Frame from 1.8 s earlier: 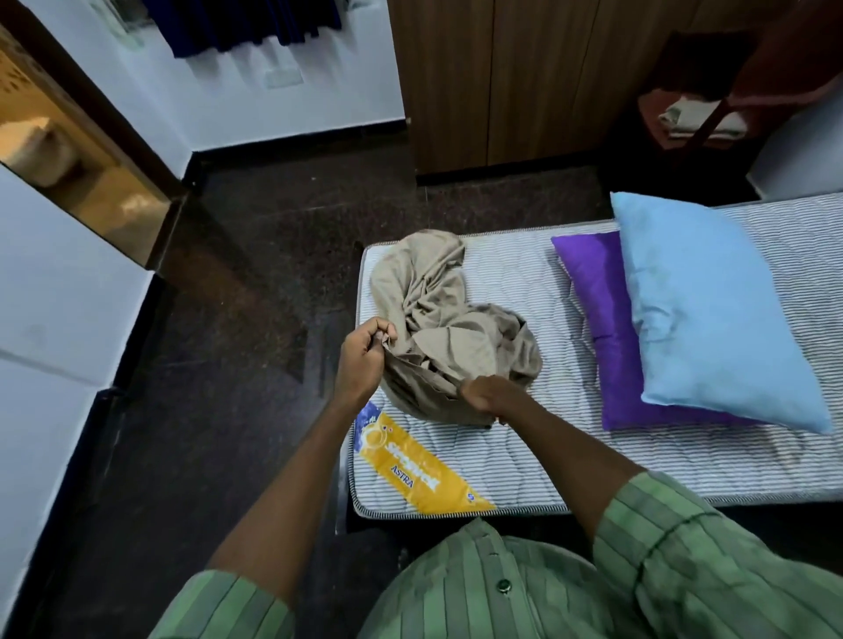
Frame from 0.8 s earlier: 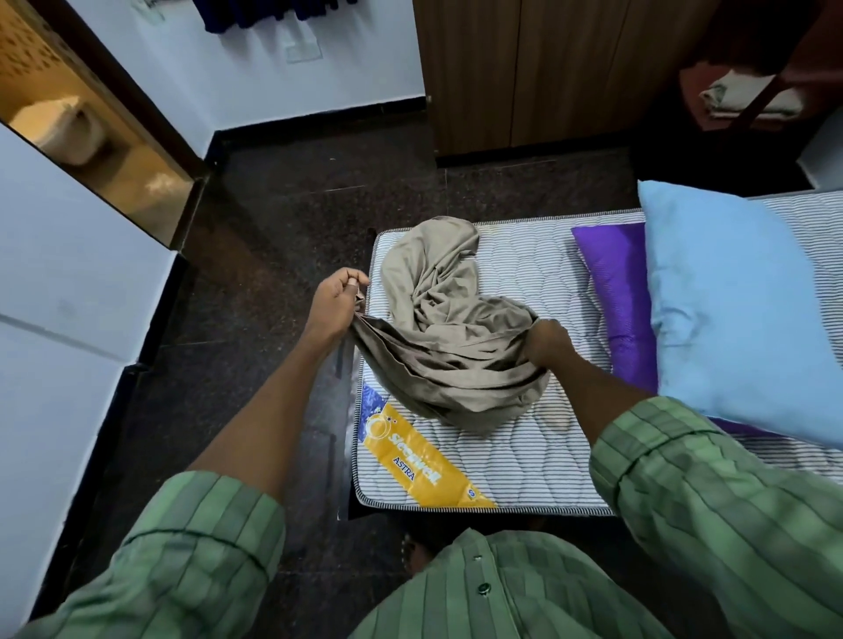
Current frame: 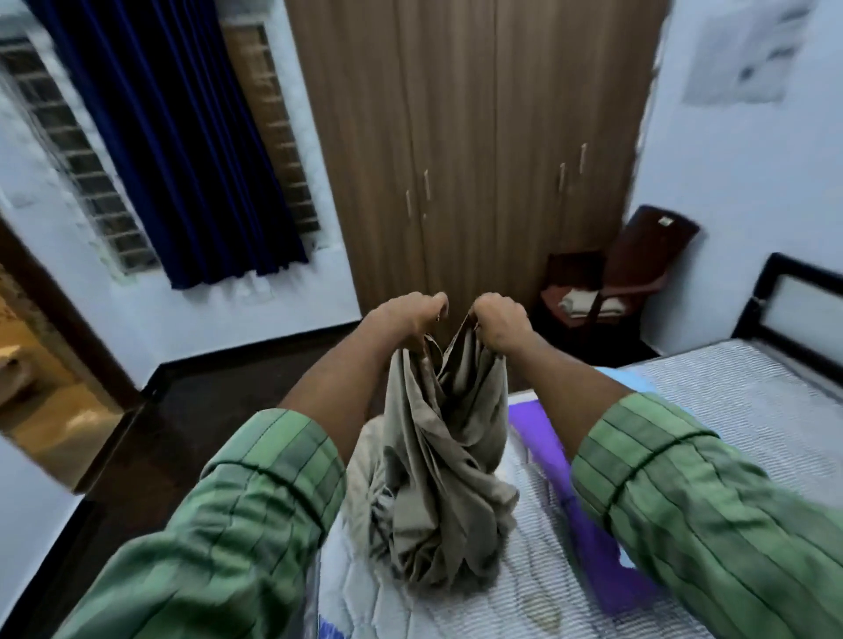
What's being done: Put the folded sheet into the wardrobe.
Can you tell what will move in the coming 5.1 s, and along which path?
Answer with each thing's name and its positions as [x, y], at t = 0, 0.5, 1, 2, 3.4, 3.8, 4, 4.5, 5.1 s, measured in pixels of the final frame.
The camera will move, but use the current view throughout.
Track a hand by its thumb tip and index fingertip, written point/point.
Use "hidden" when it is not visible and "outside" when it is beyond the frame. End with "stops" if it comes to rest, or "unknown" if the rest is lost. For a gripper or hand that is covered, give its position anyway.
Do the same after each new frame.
beige sheet: [435, 474] [470, 472] outside hidden hidden hidden hidden hidden hidden
left hand: [424, 366]/[437, 321] [592, 172]/[590, 177] unknown
right hand: [487, 324]/[479, 320] [715, 168]/[700, 165] unknown

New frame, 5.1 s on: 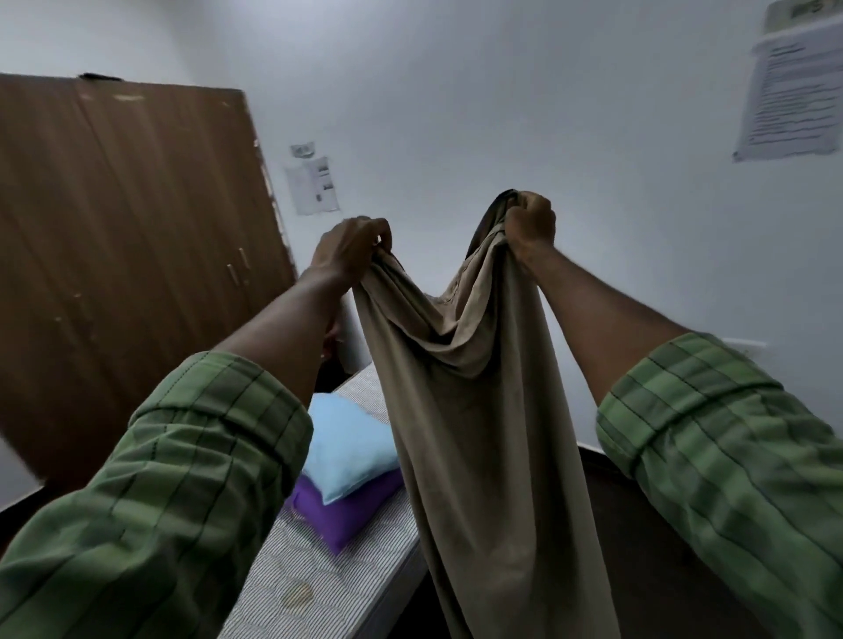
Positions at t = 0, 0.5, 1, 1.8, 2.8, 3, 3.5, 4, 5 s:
beige sheet: [487, 441] [377, 633] outside outside [135, 511] [172, 559] [172, 559] [183, 616] outside
left hand: [361, 252]/[385, 252] [202, 317]/[220, 318] outside outside [50, 461]/[29, 439] [119, 535]/[101, 523] [182, 594]/[171, 584] outside outside
right hand: [518, 223]/[516, 225] [394, 262]/[387, 267] [237, 267]/[223, 254] [65, 301]/[34, 305] [125, 420]/[131, 390] [163, 496]/[179, 481] [202, 572]/[211, 561] outside outside

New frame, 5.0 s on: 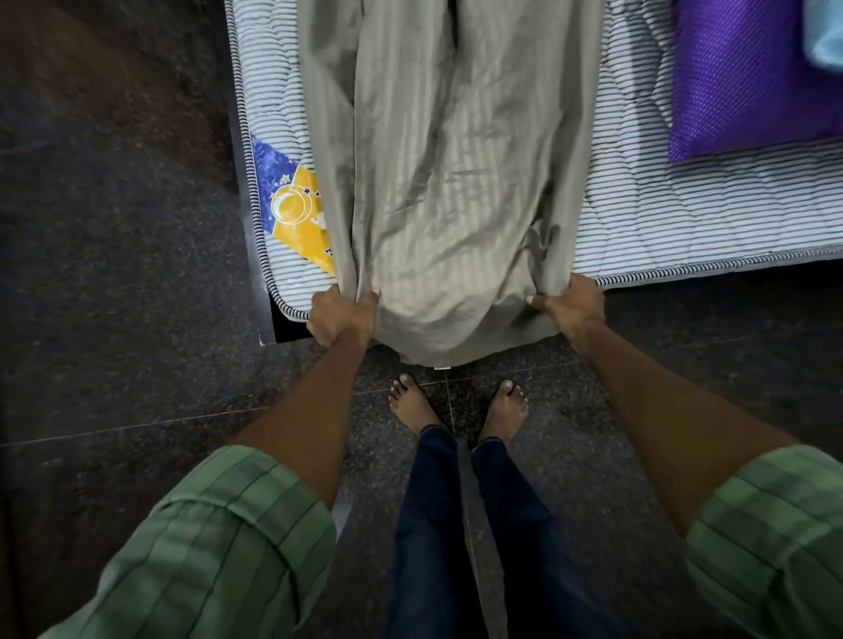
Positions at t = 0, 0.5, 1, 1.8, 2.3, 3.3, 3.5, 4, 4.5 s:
beige sheet: [448, 171] [461, 170] [463, 123] [472, 141] [465, 133] outside outside outside outside
left hand: [376, 288]/[341, 300] [354, 261]/[348, 267] [404, 284]/[372, 290] [424, 256]/[421, 264] [422, 288]/[425, 294] outside outside outside outside
right hand: [523, 302]/[548, 293] [592, 246]/[590, 264] [573, 271]/[590, 270] [530, 251]/[535, 251] [553, 271]/[538, 276] outside outside outside outside

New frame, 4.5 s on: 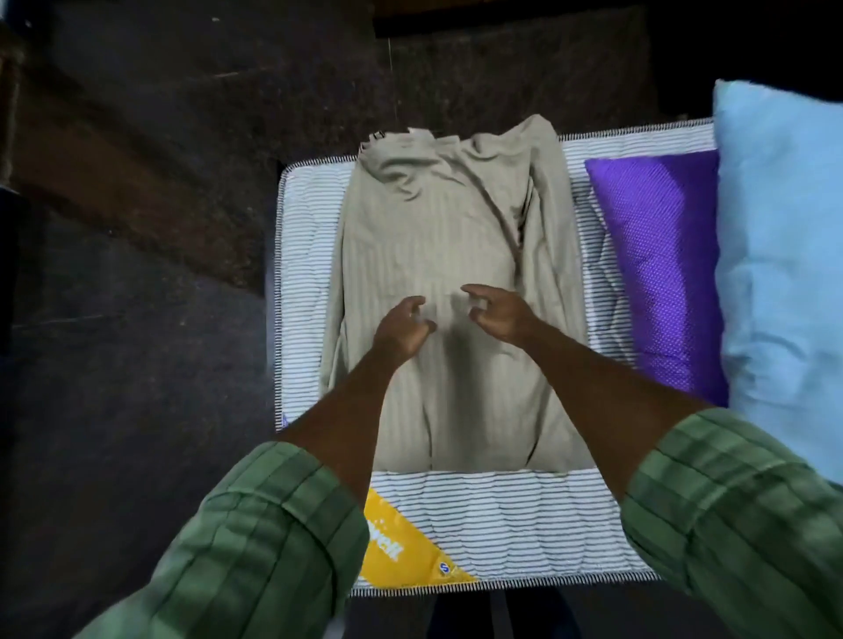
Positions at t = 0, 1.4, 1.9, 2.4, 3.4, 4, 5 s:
beige sheet: [454, 296] hidden [454, 345] [457, 379] [452, 285] [455, 289] [523, 280]

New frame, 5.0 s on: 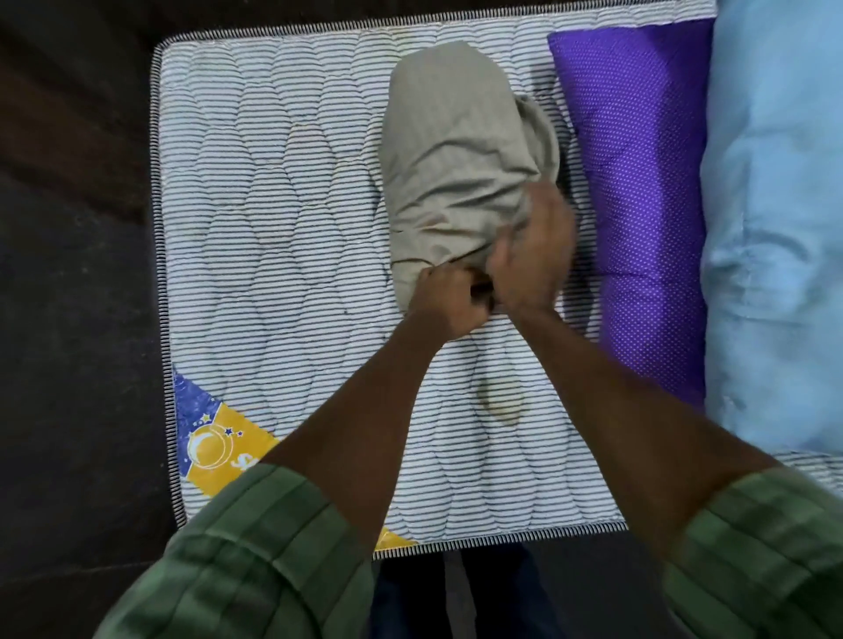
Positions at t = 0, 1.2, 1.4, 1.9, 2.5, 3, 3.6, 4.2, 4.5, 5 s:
beige sheet: [464, 178] [479, 197] [473, 198] [452, 328] outside hidden hidden hidden hidden hidden
left hand: [489, 299]/[484, 282] [443, 234]/[412, 245] [455, 240]/[423, 255] [415, 380]/[403, 358] outside unknown
right hand: [504, 229]/[532, 192] [500, 226]/[526, 201] [501, 251]/[537, 223] [482, 339]/[483, 336] outside unknown

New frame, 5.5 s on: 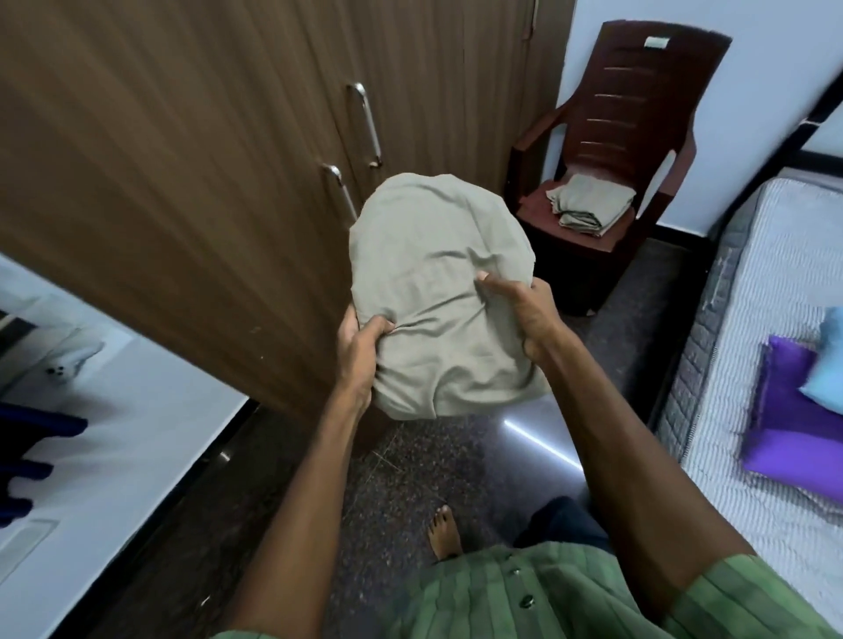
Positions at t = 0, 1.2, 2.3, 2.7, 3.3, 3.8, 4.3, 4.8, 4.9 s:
beige sheet: [444, 296] [470, 196] [514, 254] [455, 279] [316, 217] [186, 182] [147, 187] [154, 168] [159, 162]
brown wooden wardrobe door: [224, 171] [183, 227] [159, 381] outside stops
left hand: [390, 328]/[388, 303] [395, 185]/[376, 182] [460, 321]/[449, 355] [443, 324]/[437, 394] [286, 233]/[244, 251] [134, 190]/[77, 199] [161, 222]/[133, 210] [180, 216]/[153, 198] [198, 225]/[179, 216]
right hand: [477, 279]/[485, 276] [478, 197]/[473, 192] [508, 235]/[485, 240] [466, 249]/[438, 265] [327, 172]/[309, 178] [182, 115]/[183, 120] [169, 209]/[152, 196] [191, 209]/[177, 201] [211, 214]/[196, 206]

